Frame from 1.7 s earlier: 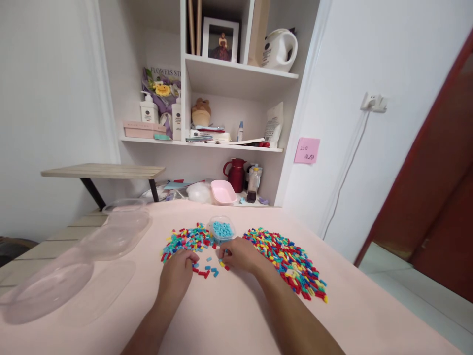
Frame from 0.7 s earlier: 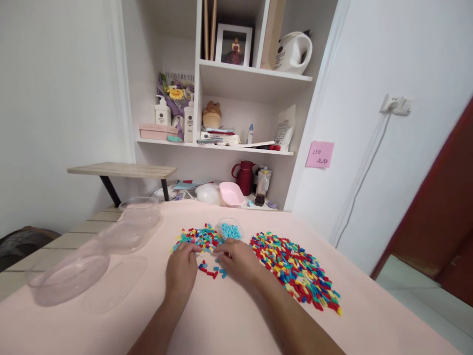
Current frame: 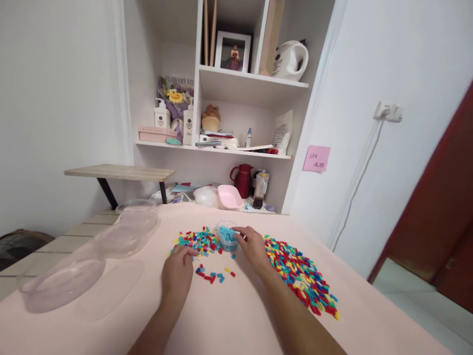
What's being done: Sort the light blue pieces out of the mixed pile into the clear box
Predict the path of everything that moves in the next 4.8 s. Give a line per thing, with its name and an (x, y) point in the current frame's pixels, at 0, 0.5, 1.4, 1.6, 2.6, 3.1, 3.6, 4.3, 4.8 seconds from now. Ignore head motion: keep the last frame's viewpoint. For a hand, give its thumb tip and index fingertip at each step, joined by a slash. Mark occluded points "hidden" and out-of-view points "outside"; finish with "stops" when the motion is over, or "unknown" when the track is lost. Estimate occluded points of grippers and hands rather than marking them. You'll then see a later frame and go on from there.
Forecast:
left hand: (185, 257)/(197, 256) (185, 258)/(196, 256) (180, 258)/(191, 255) (180, 257)/(191, 255) (183, 259)/(192, 255) (175, 257)/(184, 252) (176, 260)/(184, 255) (196, 257)/(200, 247) (201, 259)/(206, 247)
right hand: (237, 233)/(233, 231) (218, 252)/(210, 252) (209, 270)/(202, 265) (208, 270)/(202, 270) (238, 230)/(241, 237) (220, 262)/(220, 265) (221, 257)/(212, 258) (208, 270)/(197, 268) (218, 261)/(209, 259)

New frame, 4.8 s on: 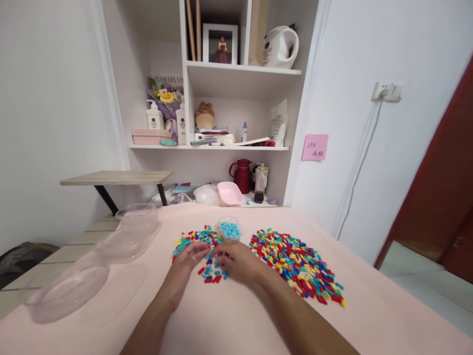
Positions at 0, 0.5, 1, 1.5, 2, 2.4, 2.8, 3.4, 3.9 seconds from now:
light blue piece: hidden hidden (221, 263) (221, 265) (220, 264) (235, 227) hidden hidden hidden
left hand: (203, 258)/(207, 246) (190, 260)/(196, 252) stops
right hand: (221, 259)/(211, 258) (223, 259)/(214, 261) (227, 262)/(218, 260) (228, 262)/(222, 266) (222, 263)/(219, 267) (238, 227)/(232, 222) (212, 268)/(209, 267) (231, 254)/(221, 254) (220, 251)/(215, 250)

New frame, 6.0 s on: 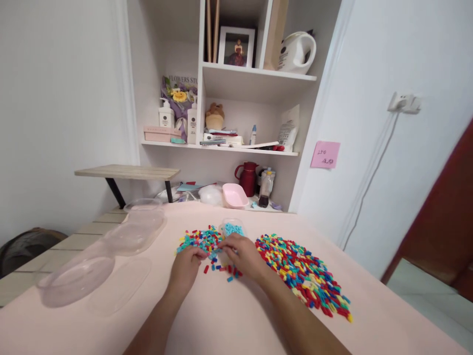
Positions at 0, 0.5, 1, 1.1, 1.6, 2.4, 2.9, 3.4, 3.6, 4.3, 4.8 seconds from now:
light blue piece: hidden hidden hidden hidden hidden hidden hidden (220, 254) (220, 254) (244, 227) hidden
left hand: (196, 260)/(206, 258) (199, 260)/(211, 263) (200, 264)/(215, 267) (200, 264)/(214, 267) (194, 258)/(205, 260) (194, 259)/(207, 258) (196, 262)/(211, 260) (191, 256)/(203, 257) stops
right hand: (227, 249)/(218, 248) (224, 260)/(218, 261) (222, 258)/(211, 252) (221, 260)/(210, 254) (223, 263)/(215, 265) (222, 249)/(215, 248) (221, 258)/(214, 255) (225, 261)/(219, 253) (224, 260)/(220, 258) (244, 228)/(240, 224) (222, 254)/(215, 249)

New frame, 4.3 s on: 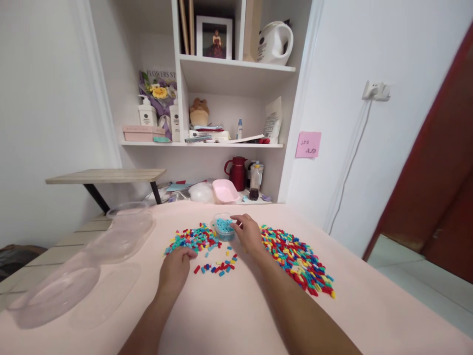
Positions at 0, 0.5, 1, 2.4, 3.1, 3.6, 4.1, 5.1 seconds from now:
right hand: (233, 223)/(230, 220) (213, 251)/(205, 247) (217, 240)/(212, 240) (225, 249)/(218, 243) (224, 245)/(217, 241) (222, 239)/(218, 239) (237, 219)/(231, 213) (221, 247)/(214, 245)

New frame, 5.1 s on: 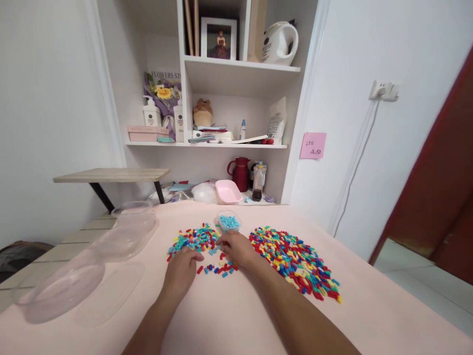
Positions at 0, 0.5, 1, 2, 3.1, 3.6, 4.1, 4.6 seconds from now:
light blue piece: (219, 247) (228, 226) (232, 222) hidden hidden hidden hidden hidden
small bunch of mixed colored pieces: (219, 268) (219, 268) (219, 268) (219, 268) (219, 268) (219, 271) (229, 274) (240, 277)
left hand: (190, 260)/(203, 261) (190, 261)/(204, 261) (190, 261)/(204, 261) (191, 262)/(204, 263) (192, 263)/(205, 263) (193, 266)/(209, 261) (177, 257)/(186, 251) (180, 256)/(190, 252)
right hand: (224, 248)/(217, 246) (228, 229)/(224, 228) (236, 221)/(229, 221) (223, 231)/(220, 230) (226, 253)/(223, 261) (216, 262)/(209, 264) (208, 266)/(206, 265) (226, 263)/(219, 265)

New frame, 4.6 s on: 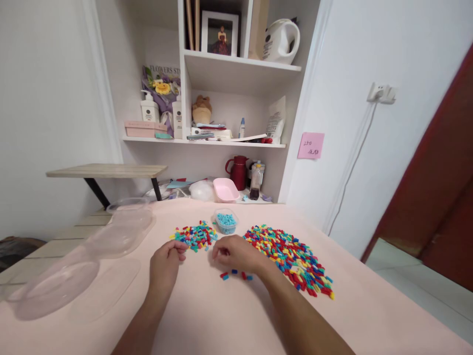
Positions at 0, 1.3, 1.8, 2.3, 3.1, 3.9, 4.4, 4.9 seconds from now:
small bunch of mixed colored pieces: (236, 274) hidden hidden (253, 274) stops
light blue piece: hidden hidden (217, 248) (219, 252) (227, 223) hidden hidden hidden
left hand: (176, 253)/(186, 249) (179, 263)/(190, 243) (182, 261)/(201, 257) (180, 256)/(194, 251) (176, 248)/(187, 245) (186, 258)/(202, 252) stops
right hand: (222, 261)/(215, 262) (213, 250)/(203, 242) (222, 246)/(212, 249) (223, 258)/(218, 253) (234, 229)/(224, 226) (227, 249)/(218, 248) (230, 251)/(220, 248) (230, 250)/(224, 253)

